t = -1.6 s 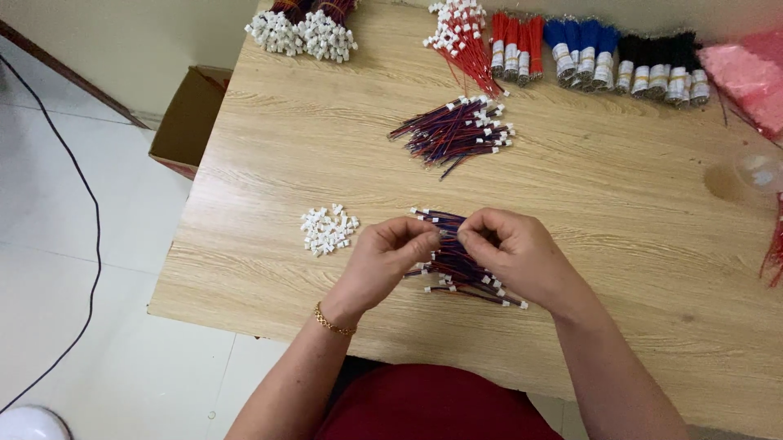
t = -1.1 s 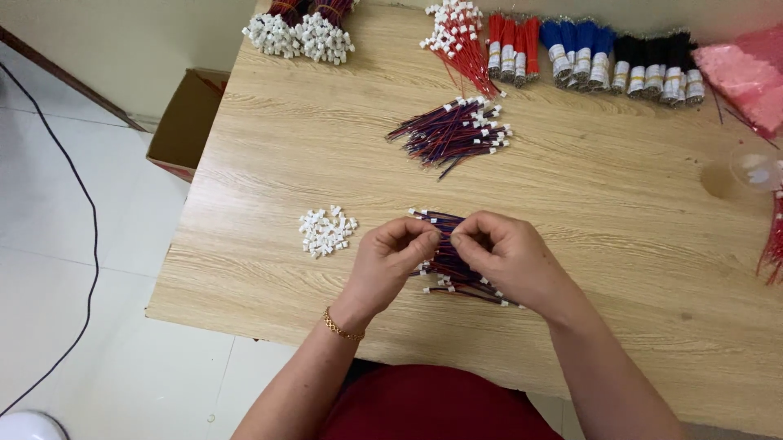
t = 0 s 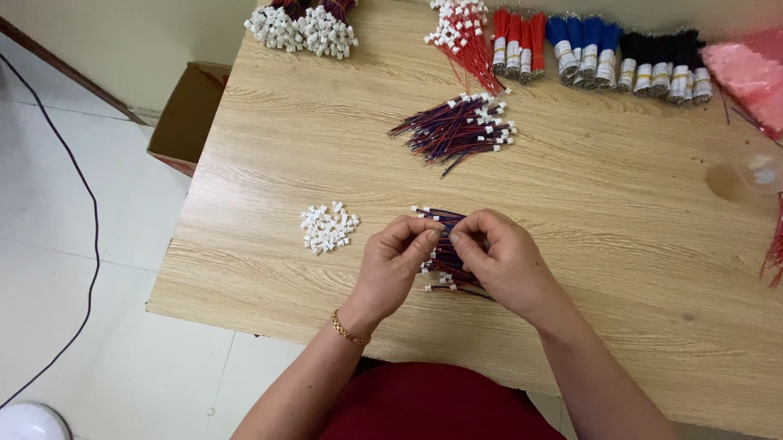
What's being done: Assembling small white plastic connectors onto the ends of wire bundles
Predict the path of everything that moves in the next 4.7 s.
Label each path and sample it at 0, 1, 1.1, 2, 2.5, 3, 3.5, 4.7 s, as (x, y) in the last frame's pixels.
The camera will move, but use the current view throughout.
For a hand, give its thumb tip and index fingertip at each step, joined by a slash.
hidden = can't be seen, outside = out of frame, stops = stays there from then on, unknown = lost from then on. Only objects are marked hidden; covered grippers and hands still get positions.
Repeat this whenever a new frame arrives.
red and blue wire pair with white plug: (447, 230) (441, 243) (439, 248) (439, 245) (439, 249) (440, 244) stops
small white plastic connector: hidden hidden hidden hidden (416, 232) (427, 240) (435, 243) (434, 237)
left hand: (434, 230)/(440, 225) (431, 245)/(434, 242) (428, 247)/(432, 244) (359, 218)/(359, 217) (409, 233)/(417, 223) (425, 244)/(429, 233) (433, 244)/(436, 242) (433, 238)/(437, 241)
right hand: (458, 236)/(456, 238) (453, 257)/(447, 256) (448, 257)/(445, 255) (445, 250)/(444, 249) (445, 258)/(445, 258) (446, 256)/(443, 259) (445, 256)/(443, 257) (445, 247)/(445, 249)

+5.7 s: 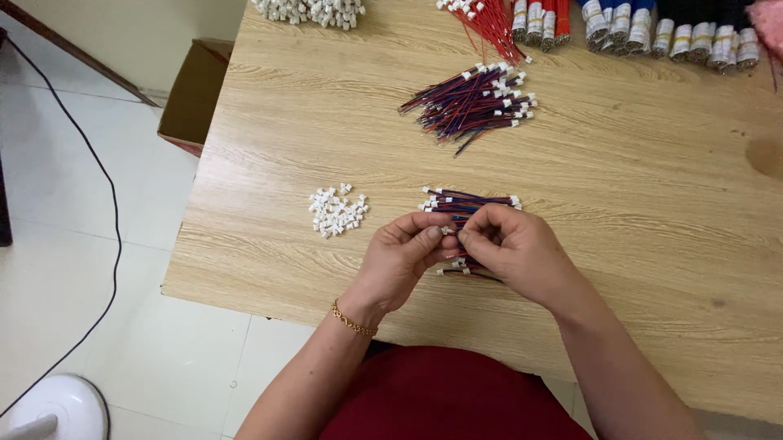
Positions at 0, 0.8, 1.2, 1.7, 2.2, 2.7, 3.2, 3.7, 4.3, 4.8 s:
red and blue wire pair with white plug: (456, 232) (458, 236) (458, 237) (456, 238) (444, 235) (453, 231) (454, 229) (467, 210) hidden hidden
left hand: (441, 230)/(448, 221) (442, 234)/(447, 224) (445, 236)/(448, 226) (450, 238)/(453, 231) (435, 224)/(440, 217) (437, 229)/(442, 220) (441, 228)/(446, 219) (432, 218)/(436, 208) (474, 94)/(461, 89) (472, 94)/(455, 86)
right hand: (465, 244)/(465, 244) (464, 242)/(471, 244) (466, 244)/(471, 247) (458, 245)/(465, 252) (454, 240)/(450, 235) (457, 233)/(461, 237) (460, 228)/(465, 234) (475, 196)/(474, 187) (521, 148)/(519, 140) (521, 149)/(519, 141)

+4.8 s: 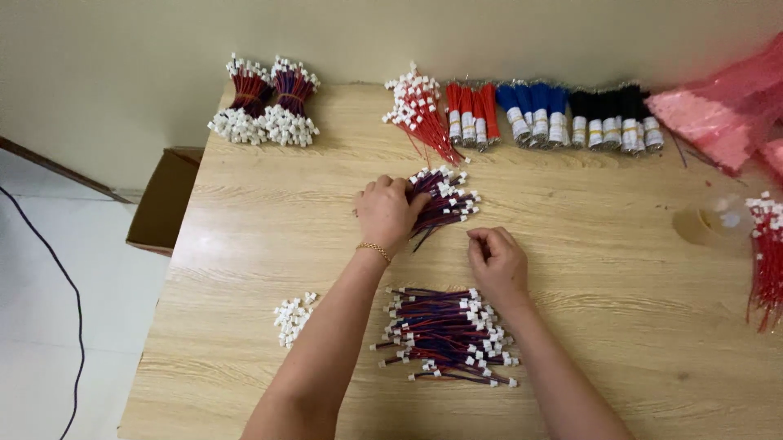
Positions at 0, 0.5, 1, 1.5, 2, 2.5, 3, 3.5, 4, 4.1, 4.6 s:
red and blue wire pair with white plug: hidden hidden (442, 251) (451, 293) (440, 305) (446, 333) (449, 332) (450, 312) (419, 331) (422, 328) (424, 321)
left hand: (422, 196)/(406, 190) (421, 200)/(420, 197) (453, 259)/(447, 223) (411, 304)/(423, 298) (387, 320)/(392, 318) (428, 336)/(440, 307) (435, 341)/(443, 329) (400, 326)/(407, 323) (413, 342)/(417, 335) (413, 340)/(416, 333) (413, 326)/(414, 315)
right hand: (473, 243)/(470, 237) (481, 228)/(480, 219) (464, 243)/(460, 233) (490, 284)/(484, 267) (494, 292)/(492, 275) (460, 333)/(457, 303) (465, 333)/(456, 311) (504, 302)/(506, 276) (429, 335)/(429, 332) (430, 337)/(430, 334) (437, 329)/(439, 330)

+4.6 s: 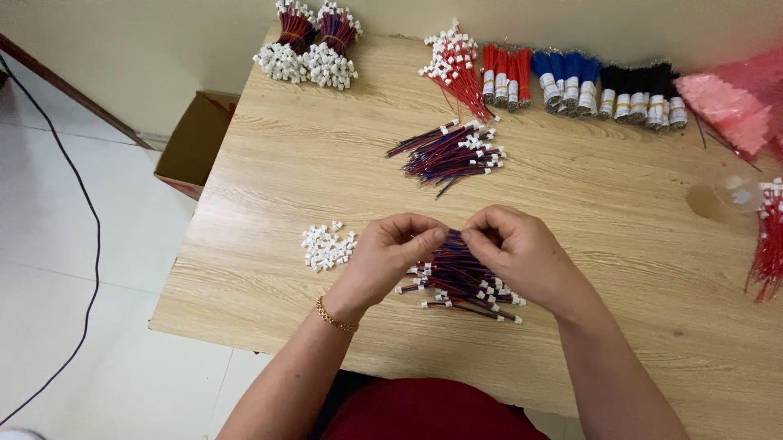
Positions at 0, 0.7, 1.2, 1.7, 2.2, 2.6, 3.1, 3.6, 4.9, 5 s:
red and blue wire pair with white plug: (454, 232) (436, 261) (437, 253) stops
small white plastic connector: hidden hidden hidden hidden hidden (409, 235) (428, 247) (429, 250) (429, 242) (430, 243)
left hand: (443, 235)/(442, 231) (427, 260)/(426, 256) (346, 227)/(343, 216) (359, 237)/(360, 230) (377, 241)/(373, 236) (406, 231)/(415, 230) (419, 239)/(429, 238) (419, 240)/(429, 241) (421, 234)/(429, 236) (422, 233)/(430, 235)
right hand: (466, 237)/(466, 240) (446, 260)/(442, 256) (442, 259)/(440, 257) (441, 257)/(440, 256) (440, 258)/(439, 258) (443, 259)/(444, 257) (445, 261)/(446, 264) (443, 261)/(445, 264) (442, 254)/(438, 243) (443, 254)/(442, 250)

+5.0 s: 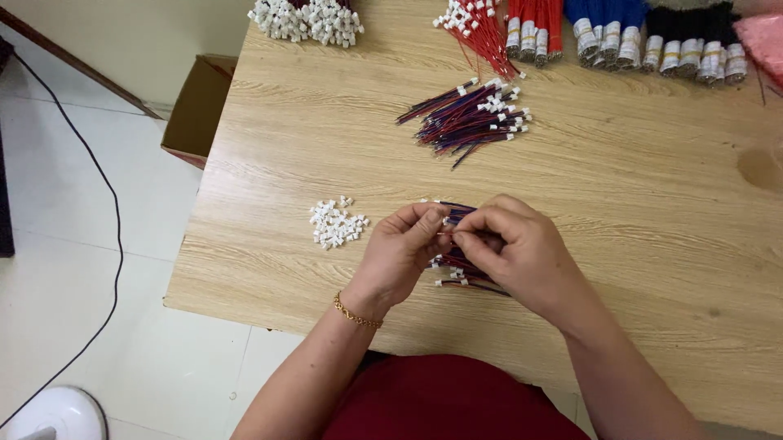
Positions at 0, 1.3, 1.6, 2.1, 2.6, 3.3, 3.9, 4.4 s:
red and blue wire pair with white plug: (450, 231) (446, 221) (470, 209) hidden hidden hidden hidden hidden
small white plastic connector: (445, 221) (444, 217) (429, 209) hidden hidden hidden hidden hidden
red and blue wire pair with white plug: hidden hidden hidden (485, 121) (490, 154) (547, 165) (512, 197) (494, 205)
left hand: (436, 210)/(446, 212) (435, 211)/(439, 210) (423, 215)/(427, 209) (423, 199)/(428, 187) (503, 158)/(504, 123) (463, 175)/(463, 163) (508, 205)/(520, 189) (438, 213)/(445, 218)
right hand: (459, 236)/(457, 231) (454, 219)/(459, 217) (510, 137)/(511, 130) (505, 126)/(501, 113) (513, 157)/(508, 141) (565, 177)/(569, 169) (518, 200)/(515, 185) (549, 203)/(552, 187)

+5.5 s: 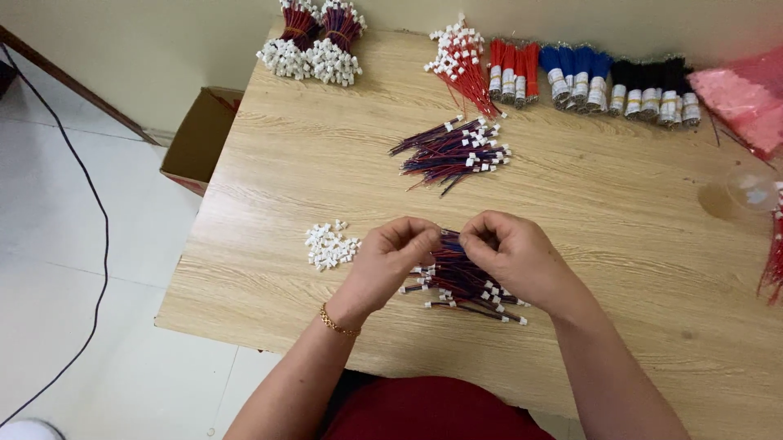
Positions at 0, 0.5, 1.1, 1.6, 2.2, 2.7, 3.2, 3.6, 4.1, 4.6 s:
red and blue wire pair with white plug: (450, 232) (450, 231) (441, 249) (433, 256) (441, 253) (448, 254) (443, 253) stops
small white plastic connector: hidden hidden hidden hidden (399, 226) (431, 248) (433, 251) (433, 251) (436, 252) (436, 257)
left hand: (433, 232)/(441, 232) (439, 235)/(440, 234) (428, 251)/(428, 244) (345, 223)/(342, 217) (396, 231)/(395, 222) (427, 253)/(432, 239) (426, 254)/(433, 242) (427, 253)/(434, 243) stops
right hand: (464, 241)/(462, 242) (461, 242)/(461, 240) (445, 255)/(444, 250) (440, 261)/(439, 259) (444, 257)/(445, 256) (457, 261)/(455, 262) (449, 260)/(447, 263) (453, 261)/(451, 265) (450, 260)/(454, 262) (447, 257)/(450, 261)

